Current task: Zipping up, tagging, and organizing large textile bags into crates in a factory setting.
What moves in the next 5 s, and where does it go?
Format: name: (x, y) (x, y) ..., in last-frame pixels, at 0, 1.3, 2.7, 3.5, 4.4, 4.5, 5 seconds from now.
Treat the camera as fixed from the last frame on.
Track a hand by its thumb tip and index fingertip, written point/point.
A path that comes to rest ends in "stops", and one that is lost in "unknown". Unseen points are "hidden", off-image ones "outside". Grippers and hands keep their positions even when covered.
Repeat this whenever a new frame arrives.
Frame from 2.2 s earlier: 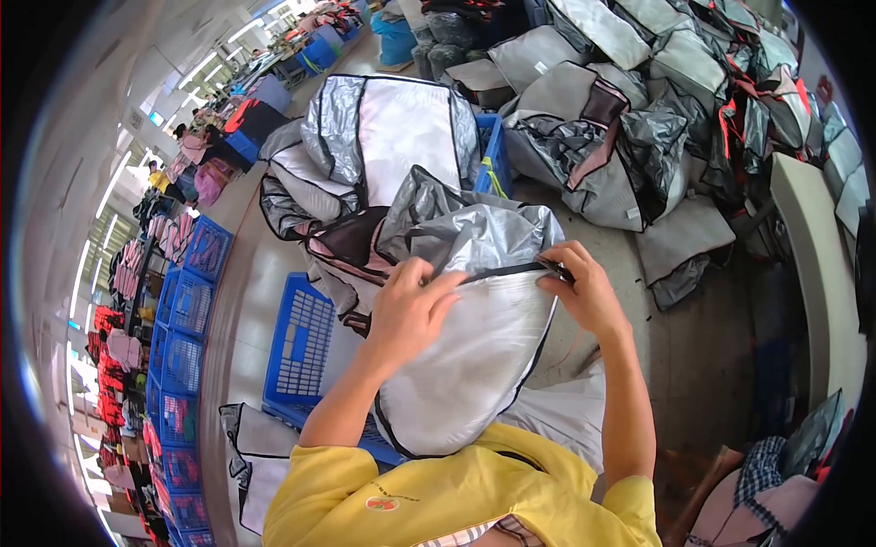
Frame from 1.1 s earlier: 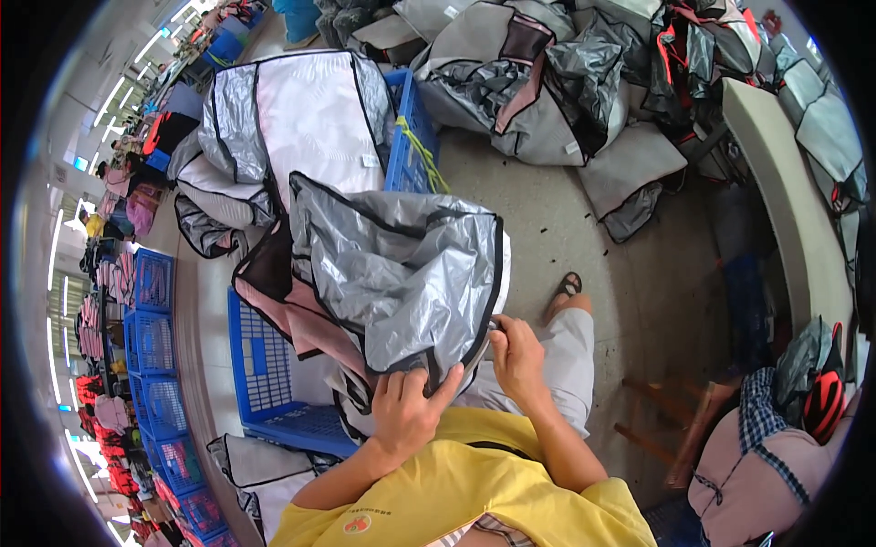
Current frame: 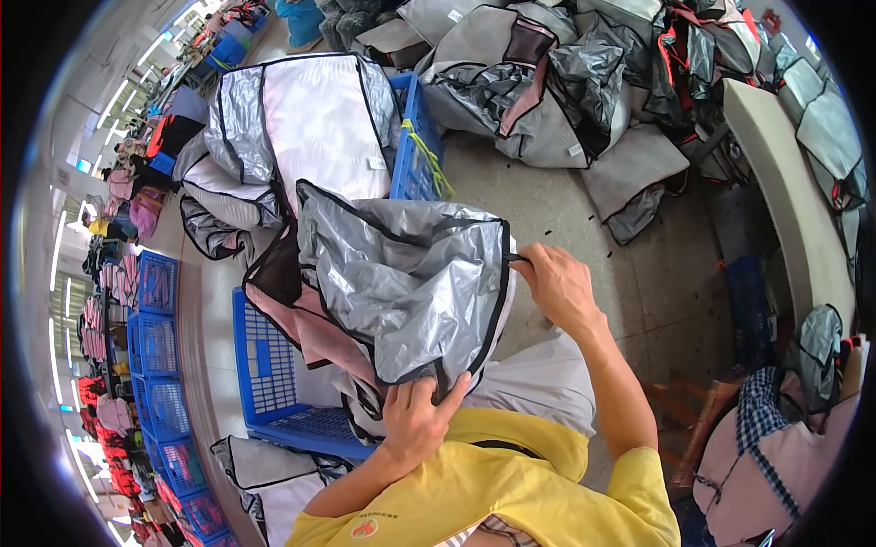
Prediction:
white and silver textile bag with black trim: (397, 301) (379, 307) (398, 316) (413, 318) stops
small black thread snips: (519, 257) (463, 209) (471, 231) (484, 250) (492, 268) (493, 266) (510, 258)
left hand: (439, 399)/(470, 377) (275, 288)/(277, 279) (444, 238)/(434, 240) (448, 243)/(439, 252) stops
right hand: (519, 266)/(531, 262) (446, 214)/(438, 214) (458, 227)/(450, 246) (484, 259)/(496, 245) (484, 273)/(499, 264) (484, 270)/(498, 261) (491, 258)/(506, 250)

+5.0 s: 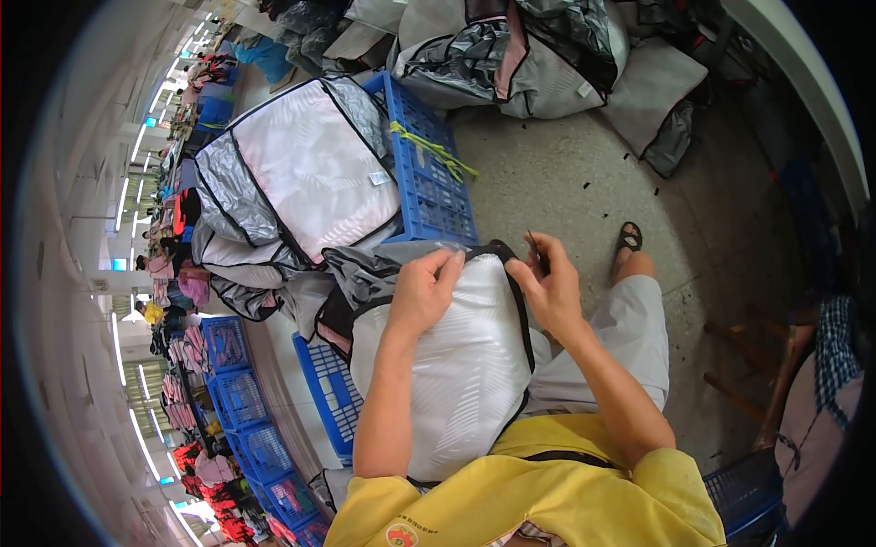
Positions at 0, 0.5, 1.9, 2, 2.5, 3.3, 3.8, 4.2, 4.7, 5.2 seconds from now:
small black thread snips: (537, 252) (545, 265) (538, 277) (542, 290) (523, 296) (524, 288) (524, 280) (534, 268) (531, 306) (544, 307)
left hand: (462, 257)/(457, 270) (463, 257)/(456, 270) (497, 267)/(476, 252) (493, 259)/(469, 258) (494, 254)/(471, 260) (495, 255)/(471, 261) (492, 259)/(479, 261) (493, 258)/(477, 261) (497, 255)/(474, 260) (498, 253)/(475, 256)
right hand: (514, 260)/(531, 243) (528, 276)/(517, 273) (518, 287)/(507, 286) (522, 302)/(511, 298) (528, 308)/(527, 289) (531, 297)/(528, 276) (526, 293)/(522, 272) (538, 290)/(536, 269) (536, 320)/(540, 303) (551, 318)/(549, 304)

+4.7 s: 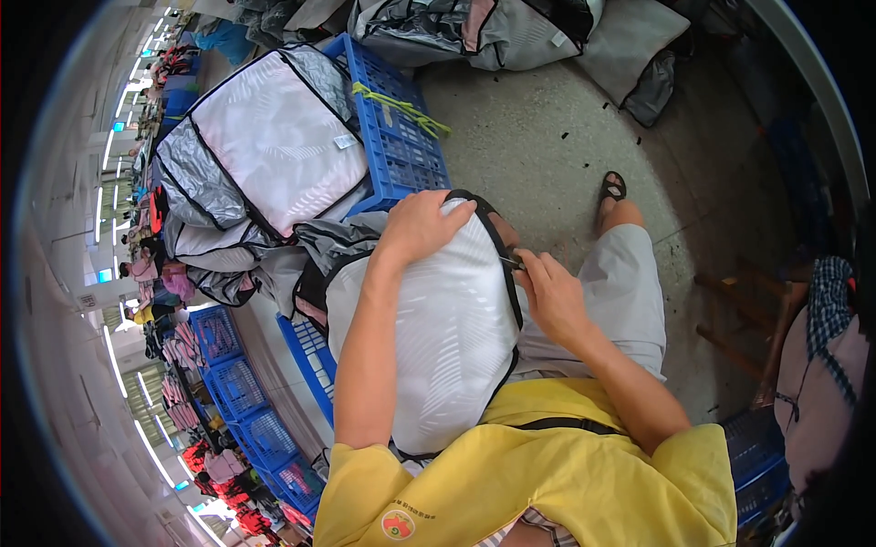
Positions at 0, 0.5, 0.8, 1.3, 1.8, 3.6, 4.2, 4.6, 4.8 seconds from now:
white and silver textile bag with black trim: (431, 321) (430, 320) (430, 318) (417, 324) (435, 299) (433, 288) (454, 262) (450, 271) (448, 273)
small black thread snips: (513, 261) (527, 261) (544, 245) (562, 251) (543, 269) hidden (609, 242) (602, 247) (591, 247)
left hand: (471, 208)/(448, 216) (472, 206)/(448, 211) (474, 203)/(451, 211) (423, 196)/(410, 183) (352, 412)/(379, 407) (222, 292)/(212, 267) (434, 298)/(419, 284) (396, 334)/(414, 327) (393, 331)/(412, 320)
right hand: (520, 276)/(523, 257) (535, 273)/(533, 258) (540, 260)/(545, 242) (547, 244)/(541, 267) (528, 271)/(529, 282) (573, 146)/(553, 150) (601, 234)/(583, 254) (577, 249)/(588, 255) (568, 248)/(580, 257)

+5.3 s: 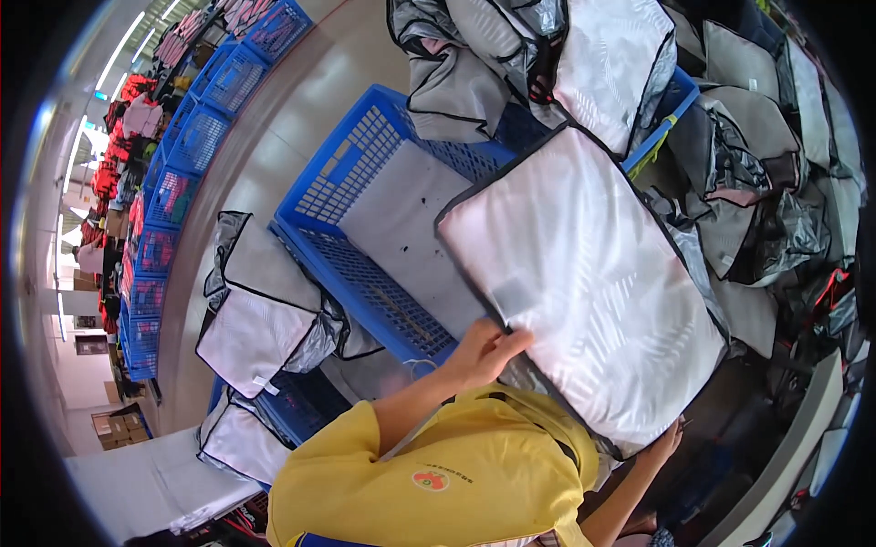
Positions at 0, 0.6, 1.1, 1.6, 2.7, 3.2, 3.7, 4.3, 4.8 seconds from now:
white and silver textile bag with black trim: (582, 280) (558, 282) (549, 256) (559, 259) (582, 259) (579, 265) (576, 261) (583, 271) (584, 276)
small black thread snips: hidden hidden (513, 274) (505, 266) (536, 294) (541, 293) (535, 290) (538, 282) (532, 281)
left hand: (526, 340)/(516, 352) (490, 308)/(485, 325) (502, 301)/(481, 289) (492, 298)/(475, 274) (460, 243)/(469, 249) (459, 244)/(464, 252) (506, 303)/(498, 286) (502, 285)/(499, 290) (509, 281)/(501, 286)
right hand: (674, 416)/(673, 409) (683, 333)/(682, 330) (490, 286)/(498, 267) (489, 272)/(488, 261) (522, 292)/(520, 280) (524, 289)/(521, 283) (514, 287)/(514, 290) (520, 281)/(515, 280) (516, 275)/(517, 287)

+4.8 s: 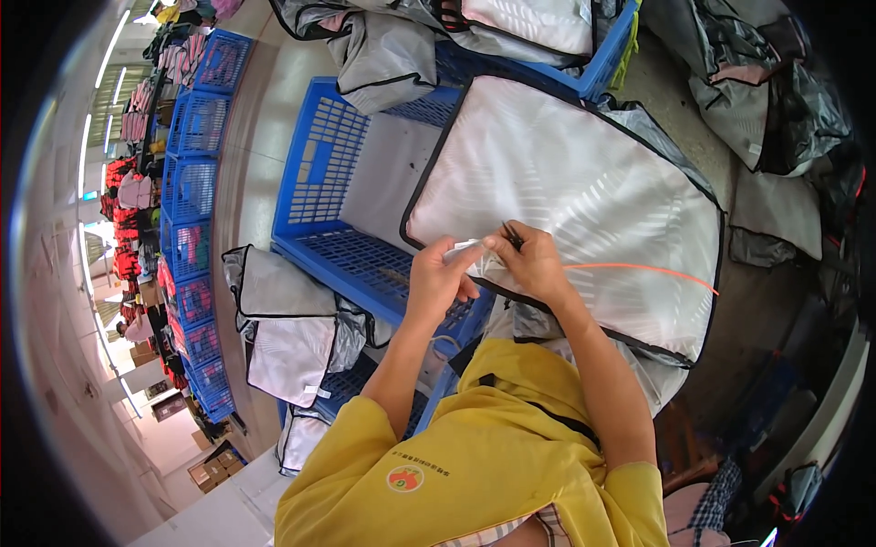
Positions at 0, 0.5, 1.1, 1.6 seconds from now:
small black thread snips: (512, 237) (530, 229) (531, 228) (525, 235)
left hand: (479, 248)/(476, 254) (463, 244)/(476, 247) stops
right hand: (488, 237)/(498, 248) (506, 226)/(503, 238) (506, 224)/(503, 237) (499, 247)/(499, 242)

